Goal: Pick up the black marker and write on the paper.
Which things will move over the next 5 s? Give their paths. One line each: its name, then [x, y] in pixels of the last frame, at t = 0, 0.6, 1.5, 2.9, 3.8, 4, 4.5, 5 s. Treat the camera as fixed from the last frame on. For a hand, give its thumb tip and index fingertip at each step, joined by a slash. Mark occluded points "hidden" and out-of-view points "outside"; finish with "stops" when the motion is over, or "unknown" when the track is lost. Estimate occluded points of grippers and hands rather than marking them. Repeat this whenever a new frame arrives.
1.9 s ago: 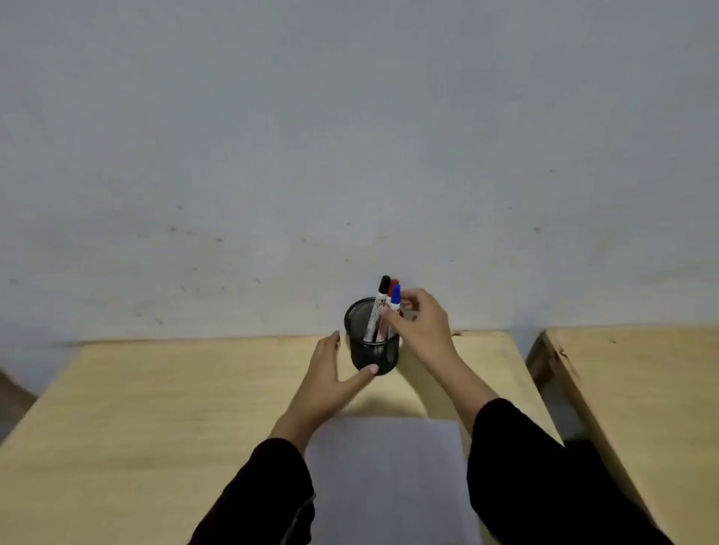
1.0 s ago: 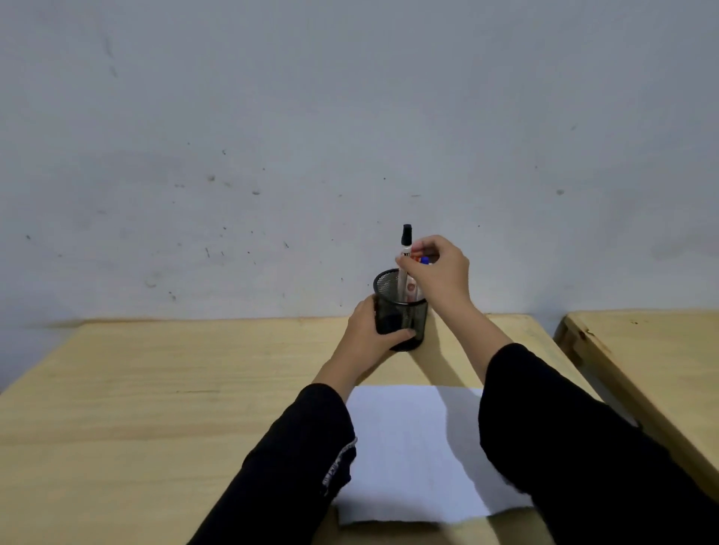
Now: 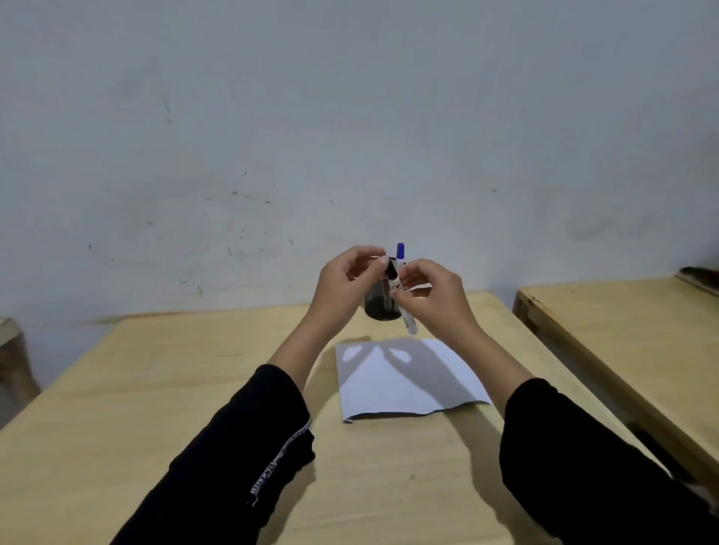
black marker: [401, 298] [386, 296] [385, 304] [398, 309] [367, 318] [366, 318] [378, 316] [399, 291]
black marker cap: [391, 270] [353, 289] [310, 317] [303, 351] [303, 351] [303, 351] [303, 351] hidden
left hand: [383, 260]/[386, 254] [347, 284]/[352, 280] [306, 309]/[317, 319] [352, 380]/[350, 361] [352, 383]/[350, 361] [352, 382]/[350, 361] [352, 382]/[350, 361] [329, 345]/[323, 327]
right hand: [395, 289]/[397, 278] [403, 305]/[404, 295] [359, 307]/[362, 300] [381, 297]/[379, 303] [342, 324]/[348, 325] [341, 327]/[347, 328] [349, 322]/[355, 322] [366, 294]/[367, 294]

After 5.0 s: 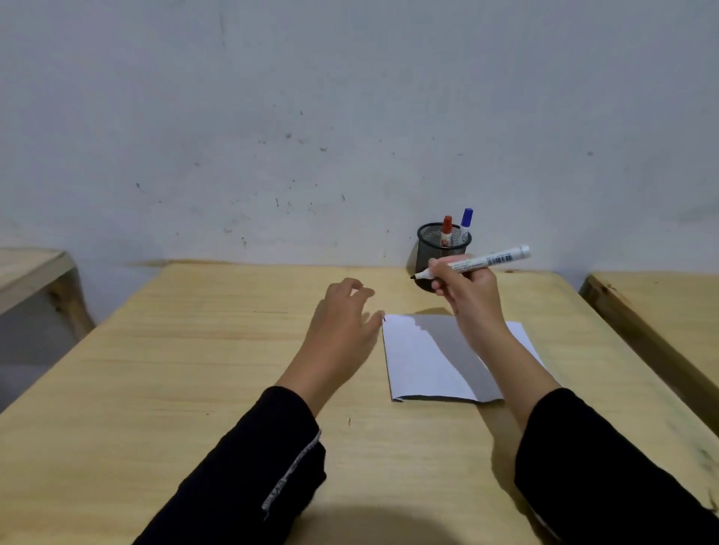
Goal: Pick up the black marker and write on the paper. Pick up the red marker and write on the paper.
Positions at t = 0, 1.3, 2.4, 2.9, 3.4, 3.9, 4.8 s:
black marker: [471, 264] [512, 277] [482, 237] [498, 199] [464, 229] [462, 231] [460, 238]
red marker: [445, 242] [445, 242] [445, 242] [445, 242] [445, 242] [445, 242] [432, 229]
black marker cap: hidden [447, 279] [493, 206] [521, 178] [476, 209] [470, 212] [473, 217]
red marker cap: [447, 224] [447, 224] [447, 224] [447, 224] [447, 224] [447, 224] [426, 208]
left hand: [382, 314]/[375, 293] [439, 279]/[444, 274] [443, 222]/[445, 226] [459, 264]/[440, 232] [454, 267]/[435, 240] stops
right hand: [430, 263]/[432, 264] [461, 270]/[467, 270] [468, 253]/[473, 235] [484, 200]/[483, 198] [468, 217]/[465, 216] [462, 224]/[465, 220] [432, 214]/[433, 202]

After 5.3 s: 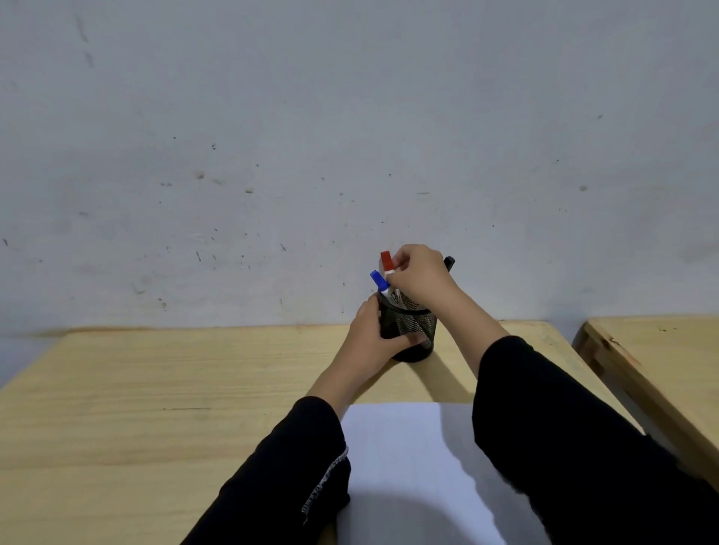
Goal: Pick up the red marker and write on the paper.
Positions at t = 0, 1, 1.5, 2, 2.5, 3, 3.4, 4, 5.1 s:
red marker: [394, 287] [475, 352] [468, 392] [424, 377] [443, 360] [433, 357] [454, 356] [460, 361] [396, 370]
red marker cap: [386, 261] [484, 309] [454, 356] [378, 361] [373, 363] [364, 361] [341, 345] [318, 388] [315, 400]
left hand: [424, 332]/[400, 298] [439, 298]/[446, 296] [453, 346]/[458, 344] [364, 352]/[370, 350] [359, 359]/[363, 359] [353, 360]/[359, 355] [329, 344]/[338, 346] [321, 392]/[324, 385] [355, 463]/[349, 433]
right hand: [394, 273]/[390, 268] [477, 322]/[481, 317] [445, 368]/[444, 350] [437, 401]/[441, 383] [418, 359]/[425, 354] [396, 356]/[398, 353] [411, 353]/[415, 347] [418, 361]/[422, 358] [348, 389]/[364, 383]

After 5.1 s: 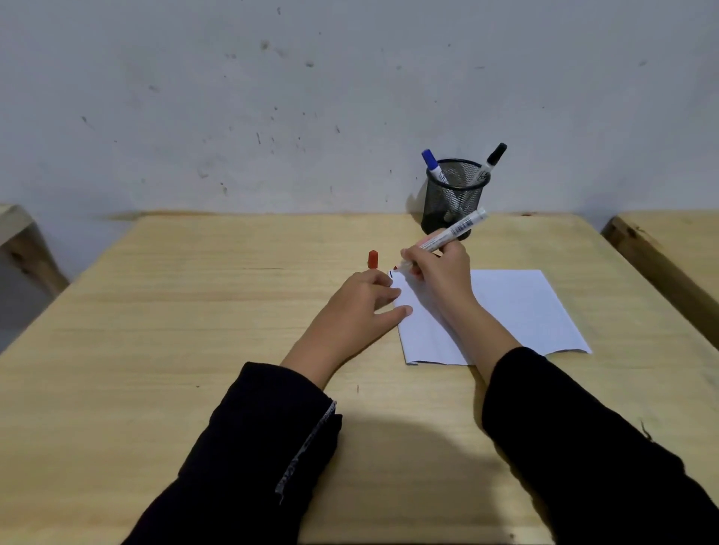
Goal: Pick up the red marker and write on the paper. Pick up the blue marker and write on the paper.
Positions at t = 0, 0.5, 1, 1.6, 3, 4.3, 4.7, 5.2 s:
red marker: [443, 238] [438, 237] [457, 237] [516, 204] [579, 204] [537, 150] [512, 146] [472, 177]
red marker cap: [373, 260] [373, 260] [373, 260] hidden [511, 208] [586, 105] [552, 108] [483, 147]
left hand: [410, 302]/[401, 286] [409, 303]/[400, 285] [411, 303]/[402, 282] [380, 251]/[379, 245] [503, 208]/[510, 203] [447, 188]/[434, 189] [479, 206]/[458, 178] [472, 205]/[453, 180]
right hand: [401, 251]/[416, 244] [403, 255]/[416, 251] [418, 242]/[426, 240] [473, 199]/[475, 205] [536, 193]/[551, 198] [517, 153]/[537, 137] [504, 138]/[513, 131] [475, 158]/[474, 157]

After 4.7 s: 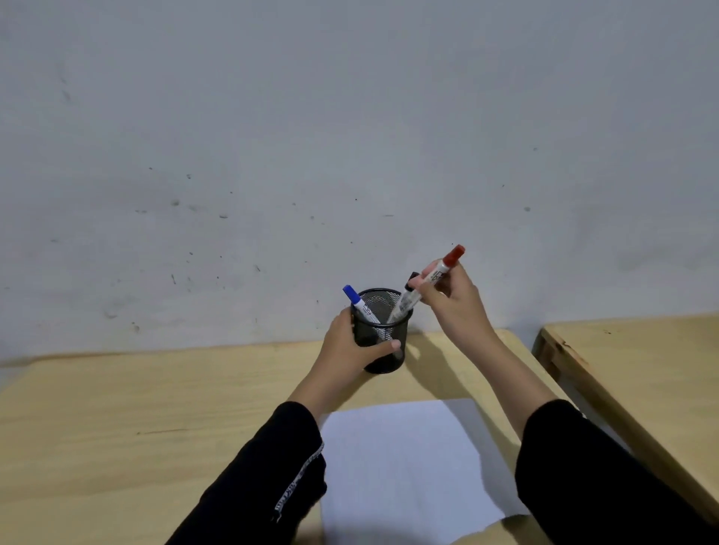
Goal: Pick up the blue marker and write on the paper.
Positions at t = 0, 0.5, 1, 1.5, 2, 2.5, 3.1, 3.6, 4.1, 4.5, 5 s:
red marker: [428, 282] [399, 303] [367, 311] stops
blue marker: [368, 315] [368, 315] [365, 310] [366, 310] [372, 304] [392, 271] [396, 398] [412, 412] [385, 396] [381, 382] [402, 390]
red marker cap: [454, 255] [403, 280] [352, 291] stops
blue marker cap: [352, 294] [352, 294] [350, 292] [351, 293] [358, 284] [392, 233] [369, 423] [325, 500] [285, 475] [253, 434] [256, 449]
left hand: [402, 344]/[380, 313] [396, 341]/[377, 314] [395, 340]/[376, 309] [394, 341]/[373, 308] [396, 339]/[375, 308] [374, 343]/[366, 327] [362, 372]/[368, 364] [331, 411]/[335, 409] [307, 392]/[315, 393] [279, 377]/[286, 385] [285, 419]/[287, 406]
right hand: [416, 280]/[421, 276] [395, 292]/[395, 289] [377, 309]/[374, 303] [363, 308]/[365, 308] [368, 308]/[374, 309] [388, 268]/[385, 259] [392, 407]/[386, 401] [418, 412]/[422, 403] [349, 397]/[349, 387] [341, 391]/[341, 376] [363, 393]/[363, 387]

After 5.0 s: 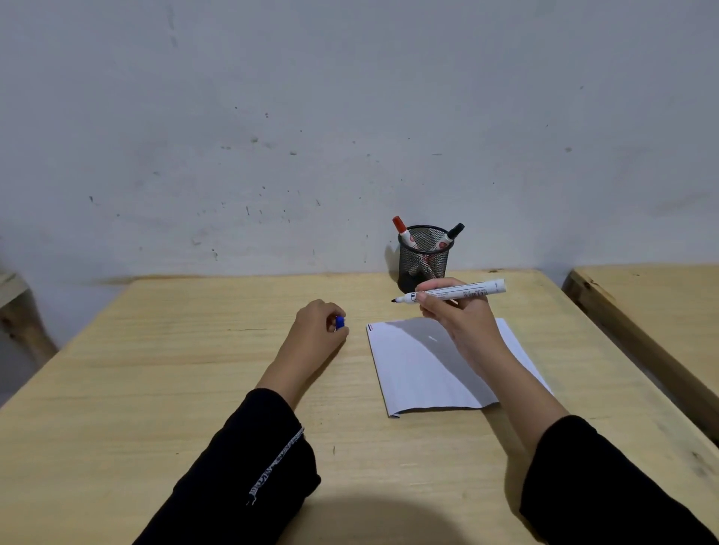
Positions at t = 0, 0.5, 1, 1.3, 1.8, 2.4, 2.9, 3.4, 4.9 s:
blue marker: [449, 293] [450, 280] [414, 319] [413, 302] [410, 294] [428, 296] [492, 281] [511, 274] [465, 254]
blue marker cap: [339, 321] [336, 343] [336, 343] [336, 343] [336, 343] [336, 343] [344, 326] [460, 301] [509, 183]
left hand: [344, 325]/[345, 317] [392, 339]/[385, 341] [388, 373]/[366, 388] [388, 358]/[376, 362] [385, 352]/[374, 357] [386, 354]/[377, 351] [341, 318]/[337, 323] [415, 288]/[422, 285] [432, 231]/[435, 226]
right hand: [416, 296]/[416, 291] [418, 278]/[420, 277] [388, 330]/[396, 330] [386, 315]/[394, 314] [385, 311]/[393, 307] [396, 300]/[401, 298] [449, 280]/[455, 287] [465, 268]/[472, 274] [456, 280]/[455, 262]

